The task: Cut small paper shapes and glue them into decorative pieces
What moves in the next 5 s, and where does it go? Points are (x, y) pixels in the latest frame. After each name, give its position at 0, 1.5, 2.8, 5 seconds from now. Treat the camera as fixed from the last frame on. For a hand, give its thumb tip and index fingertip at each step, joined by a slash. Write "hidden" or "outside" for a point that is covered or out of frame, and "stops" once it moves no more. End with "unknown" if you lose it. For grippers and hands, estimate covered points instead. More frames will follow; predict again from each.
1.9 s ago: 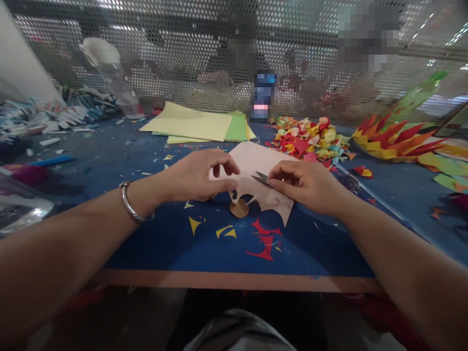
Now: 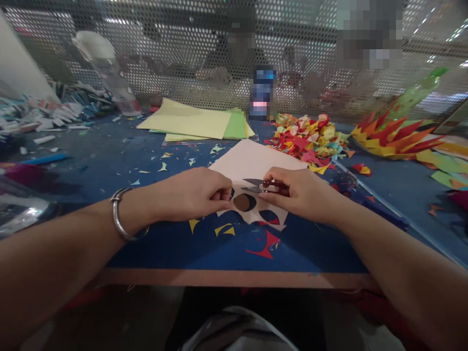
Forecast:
small thread snips: (265, 184) (261, 192) (275, 163) (279, 162)
pale pink paper sheet: (252, 175) (271, 152) (258, 164) (199, 97)
left hand: (229, 206)/(220, 207) (244, 185)/(234, 189) (258, 152)/(260, 140) (160, 118)/(157, 122)
right hand: (261, 196)/(267, 191) (254, 201)/(255, 198) (268, 168)/(274, 172) (271, 169)/(277, 171)

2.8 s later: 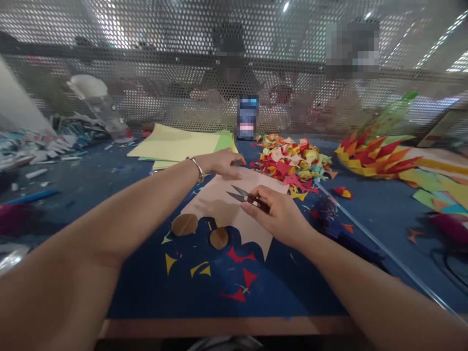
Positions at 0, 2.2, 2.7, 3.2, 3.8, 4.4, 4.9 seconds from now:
small thread snips: (250, 199) (253, 200) (255, 202) (253, 206) stops
pale pink paper sheet: (233, 203) (170, 148) (160, 160) (149, 175) stops
left hand: (241, 179)/(245, 165) (147, 151)/(146, 153) unknown
right hand: (243, 206)/(251, 207) (245, 208)/(253, 207) (244, 209)/(251, 208) (243, 213)/(250, 211) stops

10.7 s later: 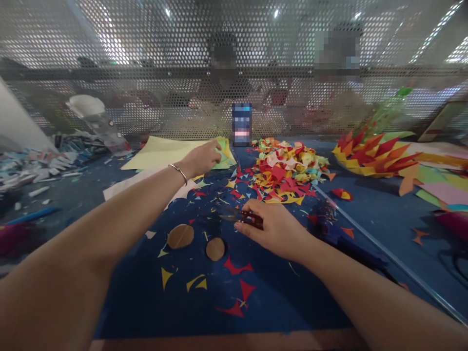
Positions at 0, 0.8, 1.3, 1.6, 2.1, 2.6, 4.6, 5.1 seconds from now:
small thread snips: (244, 217) (243, 217) (244, 216) (243, 216) (244, 217) (243, 217) (288, 178) (306, 187)
light green paper sheet: (222, 160) (219, 156) (217, 155) (216, 156) (216, 156) (216, 155) (232, 201) (245, 216)
left hand: (217, 160)/(218, 163) (214, 168)/(211, 161) (209, 162)/(210, 155) (204, 155)/(219, 148) (203, 155)/(214, 141) (202, 156)/(213, 145) (269, 260)/(268, 254) unknown
right hand: (237, 225)/(245, 222) (238, 225)/(246, 222) (238, 226)/(245, 222) (238, 226)/(246, 223) (238, 225)/(246, 222) (238, 225)/(245, 222) (276, 195)/(287, 196) (282, 198)/(297, 207)

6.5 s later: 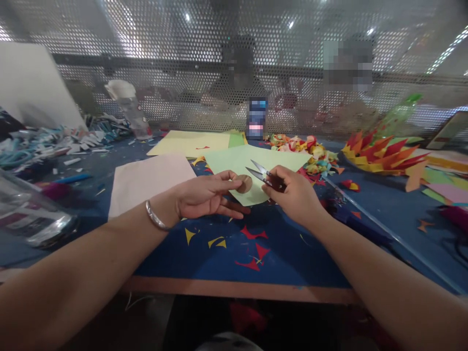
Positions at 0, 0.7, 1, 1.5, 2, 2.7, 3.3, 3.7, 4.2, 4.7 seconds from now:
small thread snips: (267, 176) (269, 174) (267, 176) (258, 182) (258, 183) (264, 175) (272, 169) (267, 174) (252, 176) (250, 179)
smaller cardboard disc: (244, 183) (248, 198) (245, 192) (246, 195) (245, 195) (245, 188) (251, 182) (247, 188) (236, 175) (236, 174)
light green paper sheet: (252, 166) (250, 162) (234, 164) (231, 166) (230, 166) (226, 166) (224, 163) (220, 168) (219, 164) (215, 165)
left hand: (246, 184)/(240, 186) (252, 197)/(237, 195) (249, 195)/(239, 168) (254, 199)/(235, 151) (254, 198)/(235, 148) (254, 191)/(228, 138) (237, 190)/(225, 170) (256, 186)/(256, 185) (244, 172)/(242, 175) (242, 170)/(241, 170)
right hand: (264, 187)/(269, 187) (264, 184)/(269, 183) (260, 187)/(266, 182) (253, 193)/(257, 189) (252, 194)/(258, 192) (250, 187)/(263, 189) (255, 181)/(270, 183) (250, 185)/(264, 187) (254, 180)/(262, 194) (254, 178)/(260, 196)

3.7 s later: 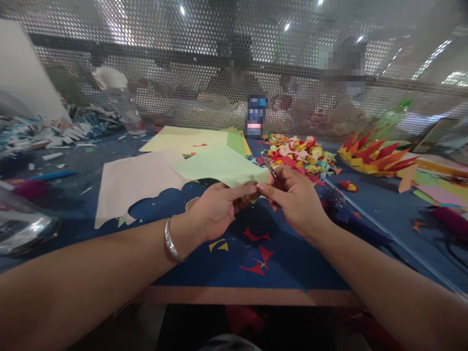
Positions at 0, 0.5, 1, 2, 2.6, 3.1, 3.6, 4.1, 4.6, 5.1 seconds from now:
small thread snips: (273, 174) (258, 176) (255, 179) (259, 176) (259, 176) (261, 180) (260, 183) (259, 185) hidden hidden
smaller cardboard disc: (250, 188) (239, 174) (238, 173) (244, 178) (244, 178) (242, 177) (240, 178) (241, 180) stops
light green paper sheet: (223, 167) (222, 162) (218, 163) (213, 165) (216, 162) (220, 162) stops
left hand: (261, 187)/(261, 185) (249, 172)/(246, 174) (247, 169)/(246, 169) (253, 175)/(254, 178) (254, 176)/(255, 177) (252, 176)/(251, 177) (250, 179)/(249, 179) (251, 183)/(250, 184) (250, 182)/(247, 186) (251, 185)/(247, 189)
right hand: (256, 185)/(269, 188) (261, 180)/(267, 195) (260, 178)/(265, 197) (261, 177)/(267, 198) (263, 179)/(274, 199) (261, 180)/(275, 198) (261, 183)/(277, 200) stops

